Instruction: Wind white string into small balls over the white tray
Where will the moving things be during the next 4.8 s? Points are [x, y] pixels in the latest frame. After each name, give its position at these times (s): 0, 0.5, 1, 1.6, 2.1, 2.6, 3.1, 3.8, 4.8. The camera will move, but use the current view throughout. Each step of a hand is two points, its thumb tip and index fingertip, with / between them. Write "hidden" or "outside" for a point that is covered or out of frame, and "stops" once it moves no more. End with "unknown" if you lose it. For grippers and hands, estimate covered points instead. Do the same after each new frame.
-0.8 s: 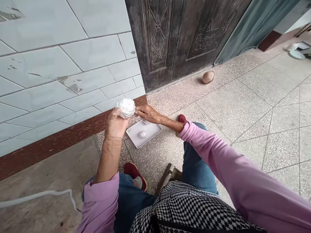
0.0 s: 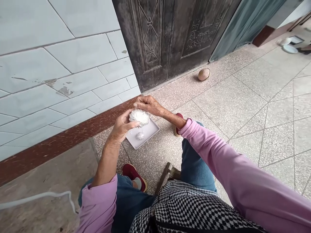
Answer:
large white string ball: [139, 118] [125, 110] [125, 109] [135, 118] [120, 109] [121, 109] [140, 119] [122, 107] [137, 117]
left hand: [141, 122]/[139, 110] [122, 110]/[120, 101] [123, 110]/[121, 106] [139, 124]/[132, 112] [117, 109]/[117, 107] [129, 109]/[118, 105] [139, 118]/[140, 112] [121, 107]/[116, 104] [132, 116]/[132, 109]
right hand: [131, 103]/[140, 108] [130, 108]/[138, 112] [132, 111]/[136, 116] [124, 110]/[135, 113] [129, 110]/[135, 115] [126, 116]/[133, 120] [133, 105]/[142, 108] unknown

